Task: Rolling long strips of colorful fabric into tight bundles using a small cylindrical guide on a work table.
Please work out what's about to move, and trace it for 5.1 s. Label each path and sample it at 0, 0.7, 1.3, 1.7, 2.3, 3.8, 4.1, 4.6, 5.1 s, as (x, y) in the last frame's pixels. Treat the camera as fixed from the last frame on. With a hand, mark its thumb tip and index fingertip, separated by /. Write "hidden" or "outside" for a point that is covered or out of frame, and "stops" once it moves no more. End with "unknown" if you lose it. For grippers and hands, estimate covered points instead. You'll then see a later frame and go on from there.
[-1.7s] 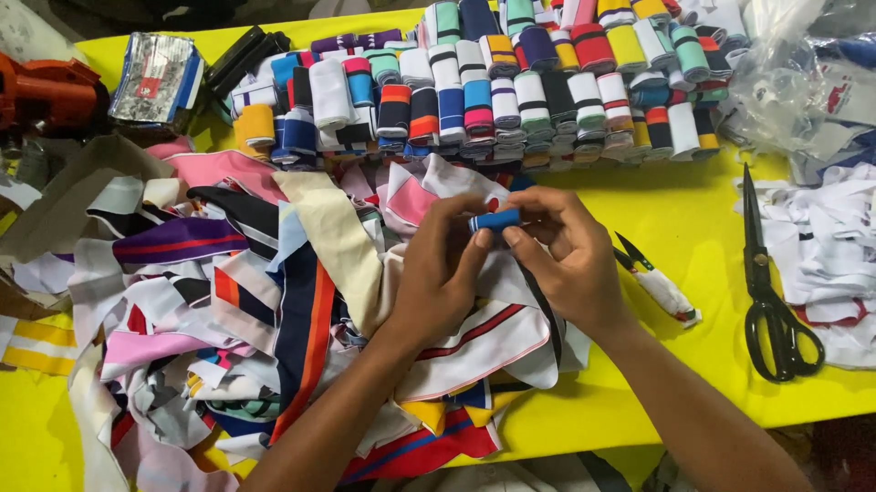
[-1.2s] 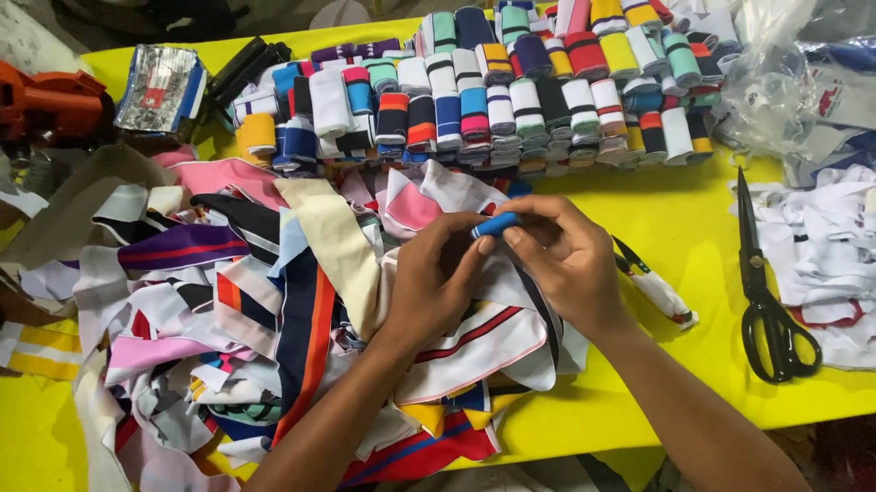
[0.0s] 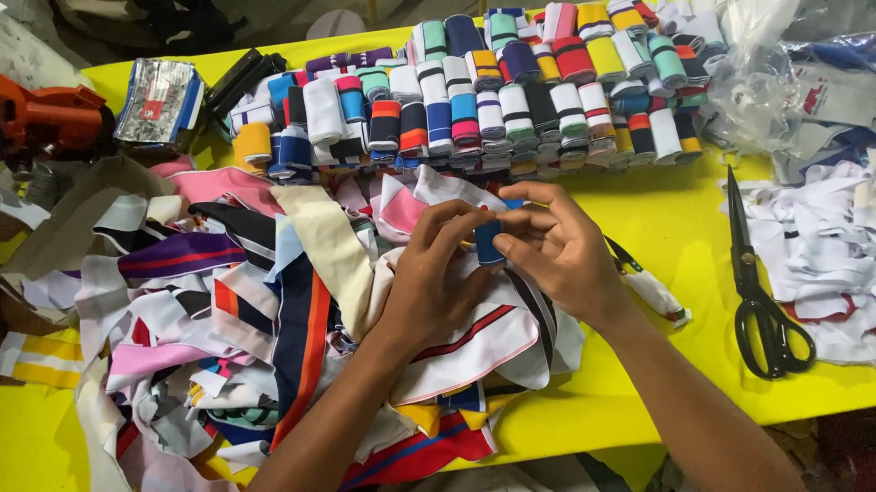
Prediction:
blue fabric roll: (489, 242) (484, 234) (483, 232) (458, 177) (343, 110) (348, 120) stops
white fabric strip with red and black stripe: (468, 342) (468, 342) (468, 342) (468, 342) (468, 342) (459, 322) (477, 296) (514, 256) (571, 235)
tangled bunch of colorful fabric strips: (411, 335) (411, 335) (411, 335) (411, 335) (411, 335) (436, 283) (426, 291) (409, 305) (407, 314)
left hand: (494, 267)/(492, 210) (488, 262)/(485, 209) (482, 262)/(477, 202) (463, 245)/(461, 196) (369, 188)/(336, 127) (411, 234)/(448, 221) (423, 248)/(432, 229) (454, 323)/(458, 282) (499, 328)/(507, 263)
right hand: (504, 246)/(507, 189) (501, 238)/(493, 222) (499, 236)/(492, 216) (461, 184)/(457, 156) (347, 109)/(342, 103) (474, 290)/(453, 226) (486, 270)/(473, 254) (546, 219)/(530, 234) (640, 237)/(570, 195)

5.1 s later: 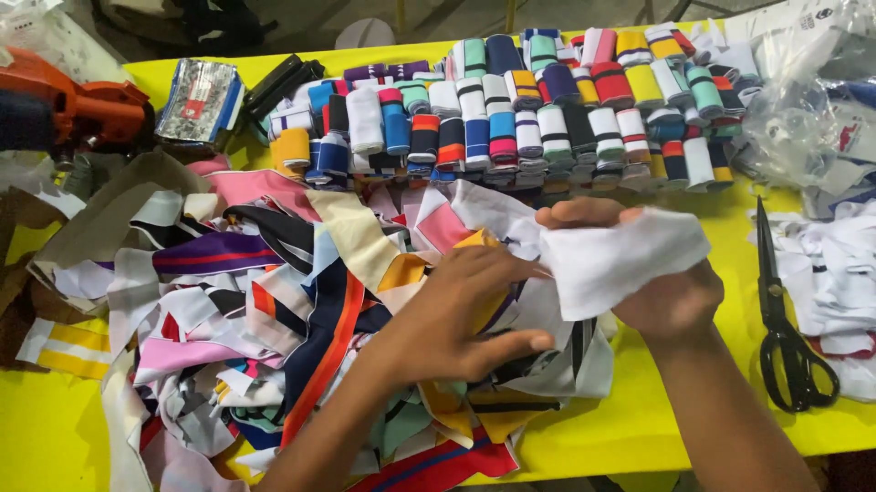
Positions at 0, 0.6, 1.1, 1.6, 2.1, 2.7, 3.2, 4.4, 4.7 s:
white fabric strip with red and black stripe: (616, 257) (661, 384) (652, 241) (578, 232) (604, 241) (547, 279) (541, 263) (534, 282) (534, 281)
tangled bunch of colorful fabric strips: (465, 328) (477, 342) (462, 373) stops
left hand: (548, 346)/(552, 281) (551, 312)/(550, 264) (540, 284)/(557, 292) (613, 205)/(674, 185) (576, 256)/(572, 272) (558, 299)/(572, 301) (529, 262)/(540, 231) (515, 252)/(528, 244) (529, 255)/(536, 244)
right hand: (696, 264)/(625, 218) (778, 423)/(739, 414) outside/(827, 298) (595, 310)/(584, 249) (653, 271)/(640, 252) (571, 255)/(561, 265) (573, 256)/(573, 215) (565, 266)/(540, 257) (551, 263)/(543, 237)

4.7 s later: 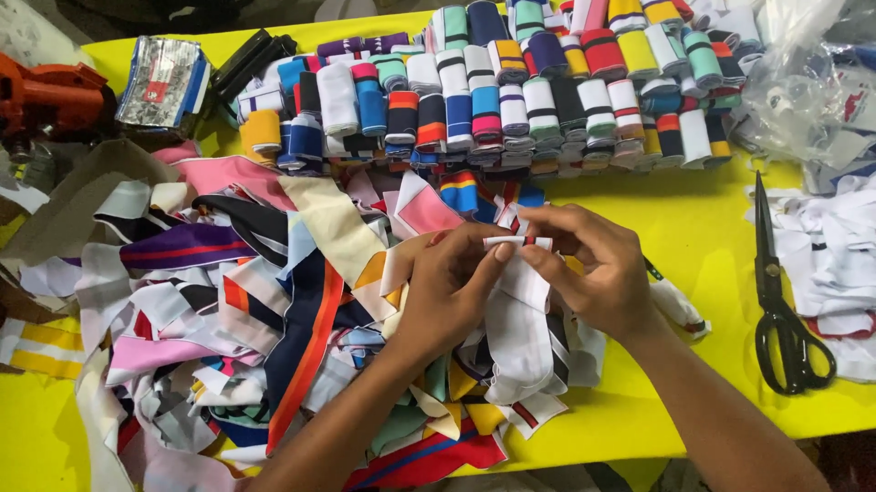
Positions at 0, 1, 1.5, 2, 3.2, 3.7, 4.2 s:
left hand: (511, 243)/(518, 231) (503, 238)/(515, 232) (491, 232)/(509, 230) (498, 237)/(513, 226) (505, 252)/(514, 233) (499, 243)/(519, 229) (493, 246)/(512, 232)
right hand: (533, 251)/(526, 224) (537, 249)/(525, 246) (539, 241)/(525, 240) (535, 244)/(526, 234) (544, 251)/(534, 232) (552, 253)/(543, 231) (552, 249)/(543, 232)

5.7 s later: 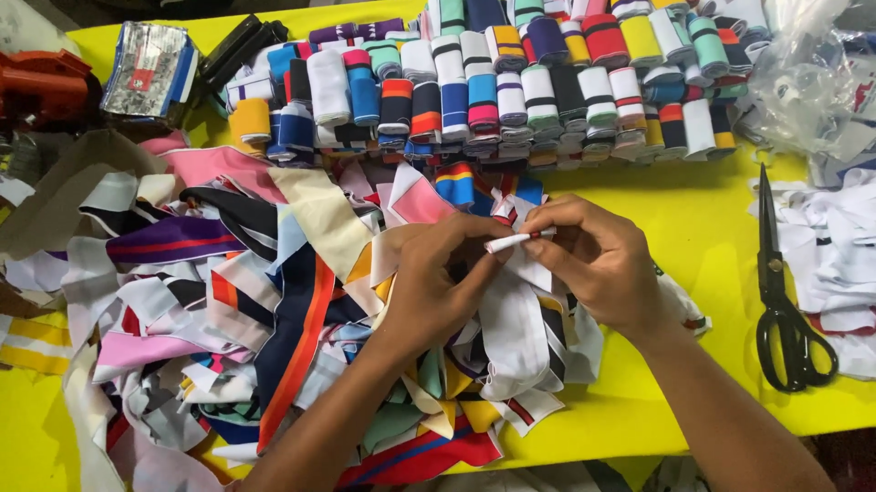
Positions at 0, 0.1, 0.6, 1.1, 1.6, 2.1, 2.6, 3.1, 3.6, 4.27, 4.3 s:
left hand: (502, 249)/(511, 223) (499, 249)/(509, 223) (499, 245)/(509, 222) (487, 237)/(503, 219) (467, 249)/(503, 234) (497, 245)/(505, 225) (505, 250)/(510, 220) (497, 246)/(512, 224) (478, 240)/(513, 230) (503, 241)/(515, 224) (504, 243)/(513, 222)
right hand: (534, 251)/(528, 227) (531, 251)/(524, 226) (540, 247)/(530, 224) (544, 247)/(536, 224) (556, 249)/(537, 238) (538, 247)/(536, 216) (534, 255)/(529, 227) (536, 254)/(528, 228) (554, 253)/(540, 238) (535, 252)/(530, 220) (536, 251)/(531, 222)

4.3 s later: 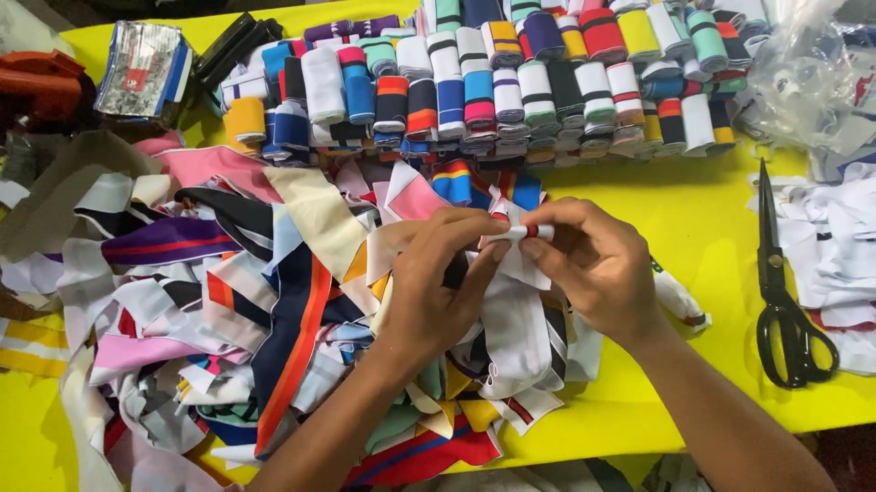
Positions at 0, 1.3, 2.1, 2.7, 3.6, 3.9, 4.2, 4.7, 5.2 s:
white fabric strip with red and black stripe: (519, 250) (585, 264) (512, 248) (512, 256) (505, 257) (507, 259) (503, 257) (505, 257) (509, 263)
left hand: (501, 241)/(510, 220) (581, 298)/(584, 219) (498, 241)/(499, 223) (486, 245)/(498, 226) (501, 251)/(501, 230) (496, 249)/(499, 226) (497, 247)/(501, 225) (495, 254)/(501, 231) (489, 254)/(506, 234)
right hand: (534, 250)/(529, 219) (614, 134)/(627, 122) (527, 242)/(521, 224) (534, 256)/(523, 235) (519, 254)/(518, 225) (517, 252)/(514, 232) (518, 249)/(510, 233) (516, 247)/(512, 233) (527, 253)/(519, 240)

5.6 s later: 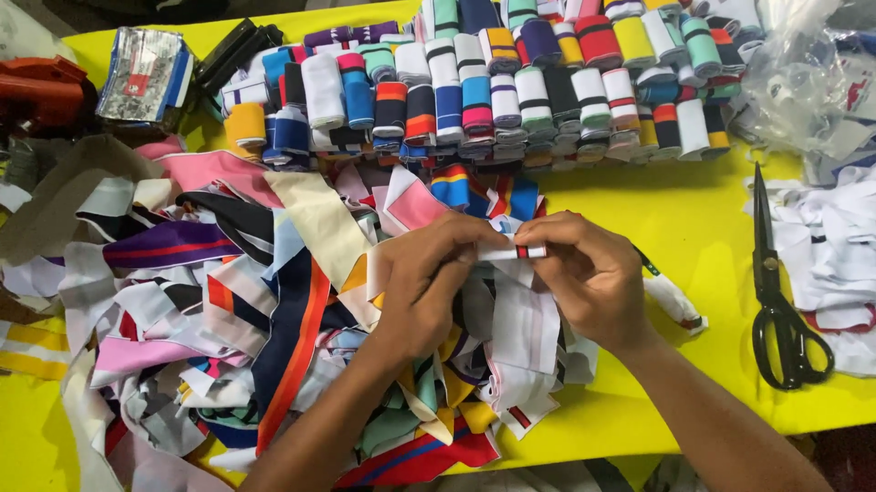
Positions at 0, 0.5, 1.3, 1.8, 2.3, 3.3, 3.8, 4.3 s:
left hand: (464, 254)/(505, 239) (499, 251)/(503, 225) (491, 251)/(499, 225) (484, 250)/(504, 230) (498, 255)/(508, 239) (494, 250)/(498, 224) stops

